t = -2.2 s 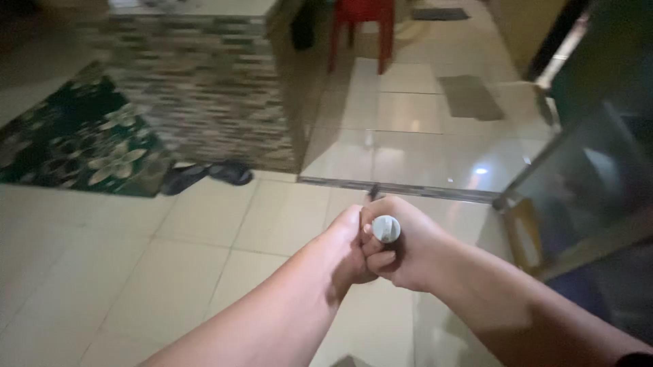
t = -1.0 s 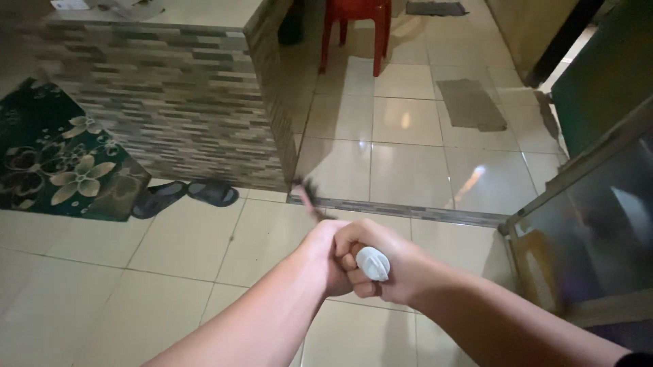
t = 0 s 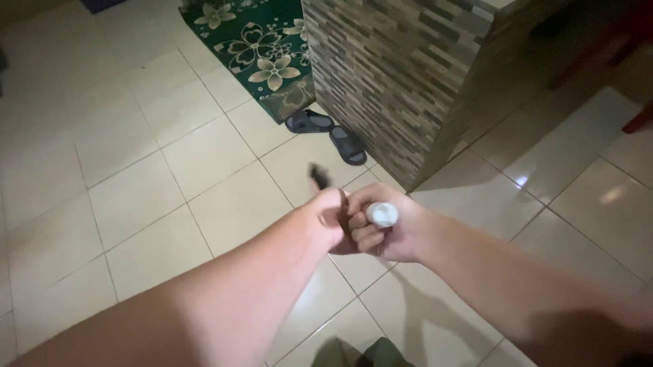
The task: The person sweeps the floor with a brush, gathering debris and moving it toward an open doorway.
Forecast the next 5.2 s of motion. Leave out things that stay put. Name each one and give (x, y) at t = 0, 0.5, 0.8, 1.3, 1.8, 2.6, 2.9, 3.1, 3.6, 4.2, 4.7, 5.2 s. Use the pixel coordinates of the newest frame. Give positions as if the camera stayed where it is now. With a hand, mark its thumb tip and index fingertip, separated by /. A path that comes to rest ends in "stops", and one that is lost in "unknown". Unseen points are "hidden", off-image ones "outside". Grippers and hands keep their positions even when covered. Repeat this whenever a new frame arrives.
broom with pink head and black bristles: (357, 212) (388, 211) (366, 214) (292, 171) (395, 161) (284, 124) (305, 104) (267, 122) (211, 84) (176, 99) (126, 51) (120, 39)
left hand: (362, 196)/(374, 201) (321, 195)/(327, 197) (264, 190)/(270, 192) (225, 212)/(232, 218) (236, 201)/(243, 203) (214, 180)/(220, 183) (191, 144)/(192, 144) (157, 127)/(142, 119) (132, 121)/(105, 116) (101, 97)/(74, 104) (84, 92)/(65, 102) (58, 50)/(41, 61)
right hand: (350, 209)/(364, 209) (393, 239)/(397, 241) (369, 245)/(370, 251) (324, 166)/(330, 157) (394, 169)/(399, 167) (301, 100)/(304, 99) (309, 105)/(314, 104) (273, 127)/(281, 124) (220, 76)/(226, 73) (188, 111)/(190, 108) (138, 44)/(138, 42) (122, 51)/(124, 43)

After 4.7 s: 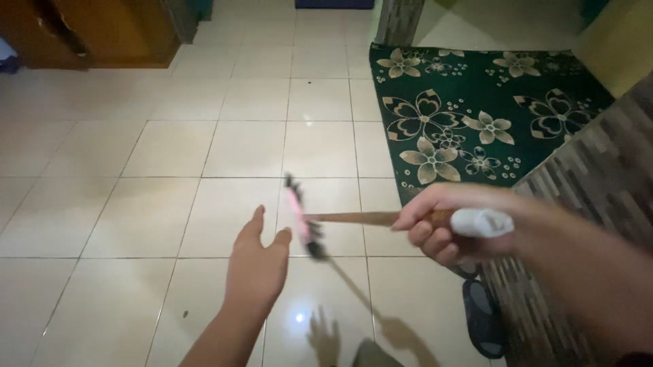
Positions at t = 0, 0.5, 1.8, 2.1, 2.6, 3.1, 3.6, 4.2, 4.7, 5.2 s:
broom with pink head and black bristles: (377, 218) (373, 159) (339, 86) (370, 56) (384, 50) outside outside outside outside outside
left hand: (285, 231)/(256, 208) (297, 138)/(271, 127) (314, 62)/(298, 56) (319, 54)/(305, 50) (338, 36)/(325, 32) (344, 1)/outside outside outside outside outside
right hand: (401, 221)/(405, 222) (363, 172)/(374, 171) (348, 88)/(358, 84) (398, 43)/(401, 44) (379, 60)/(386, 58) outside outside outside outside outside

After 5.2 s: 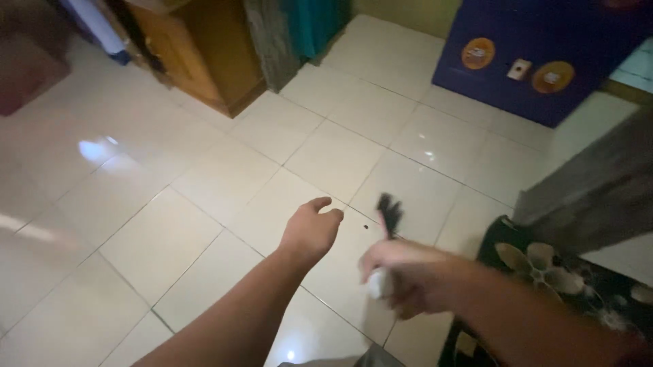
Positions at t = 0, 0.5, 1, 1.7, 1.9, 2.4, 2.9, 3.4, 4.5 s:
broom with pink head and black bristles: (387, 245) (328, 179) (389, 120) (302, 4) outside outside outside outside outside
left hand: (336, 215)/(325, 202) (282, 202)/(280, 194) (292, 137)/(285, 135) (294, 40)/(294, 53) (298, 28)/(304, 47) (289, 4)/(299, 36) outside outside outside
right hand: (368, 275)/(382, 275) (357, 171)/(365, 172) (390, 109)/(397, 108) outside outside outside outside outside outside

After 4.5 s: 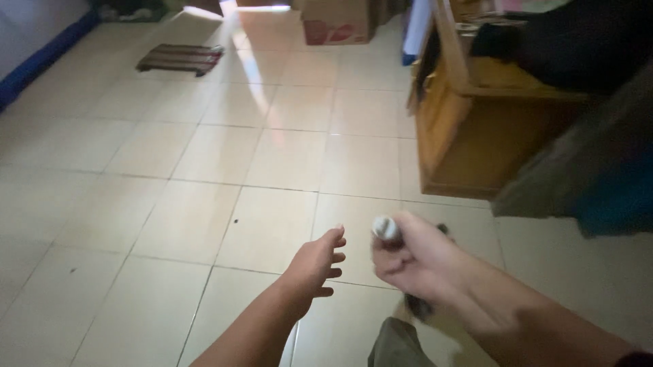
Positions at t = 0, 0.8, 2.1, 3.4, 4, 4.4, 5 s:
broom with pink head and black bristles: (400, 250) (433, 135) (353, 108) (228, 158) (214, 147) (192, 221) (141, 188)
left hand: (340, 230)/(342, 244) (353, 142)/(353, 159) (280, 82)/(285, 99) (189, 178)/(203, 197) (164, 197)/(180, 207) (120, 233)/(139, 236) (11, 276)/(41, 277)
right hand: (385, 227)/(389, 234) (436, 117)/(447, 117) (340, 117)/(342, 116) (233, 156)/(236, 151) (225, 148)/(236, 141) (201, 213)/(209, 217) (151, 190)/(166, 184)

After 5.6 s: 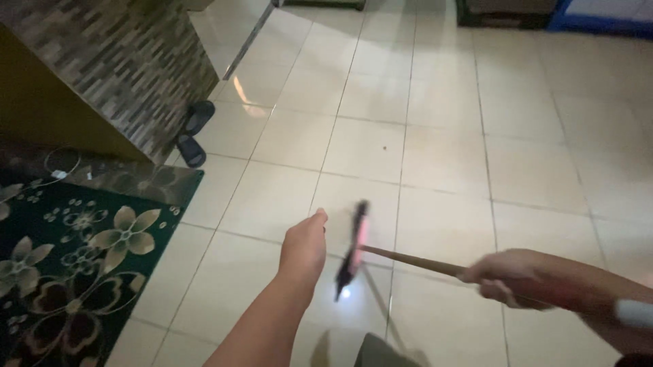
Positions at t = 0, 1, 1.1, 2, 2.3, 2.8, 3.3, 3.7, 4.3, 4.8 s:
broom with pink head and black bristles: (451, 269) (420, 154) (411, 141) (398, 89) (368, 73) (368, 50) (391, 43) (323, 12) (367, 21) (343, 1)
left hand: (321, 214)/(327, 239) (328, 94)/(333, 108) (327, 87)/(331, 104) (323, 54)/(325, 72) (316, 47)/(323, 63) (323, 37)/(326, 54) (329, 9)/(331, 24) outside/(313, 14) outside outside
right hand: (472, 278)/(489, 290) (425, 161)/(431, 166) (415, 149)/(421, 156) (401, 92)/(406, 95) (374, 83)/(378, 79) (373, 53)/(378, 48) (395, 45)/(401, 47) (325, 11)/(330, 17) (371, 21)/(375, 24) (345, 1)/(348, 9)

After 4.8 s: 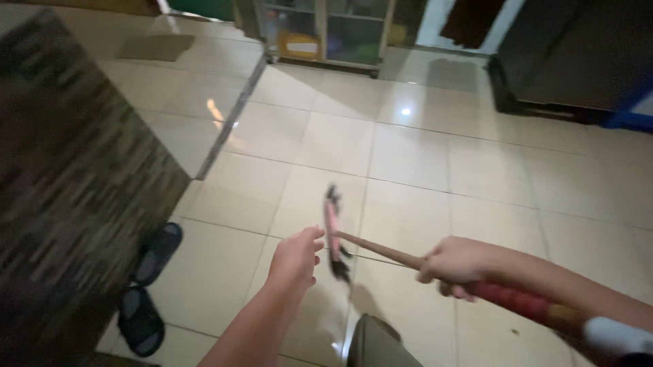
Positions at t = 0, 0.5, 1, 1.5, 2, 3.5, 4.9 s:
broom with pink head and black bristles: (413, 262) (438, 232) (475, 203) (332, 145) (416, 126) (323, 11) outside
left hand: (317, 230)/(320, 234) (342, 203)/(349, 211) (350, 142)/(354, 153) (295, 107)/(301, 119) (321, 77)/(327, 92) outside/(306, 13) outside
right hand: (423, 279)/(424, 280) (449, 239)/(458, 244) (484, 211)/(495, 217) (334, 151)/(341, 153) (422, 129)/(427, 135) (328, 13)/(333, 19) outside

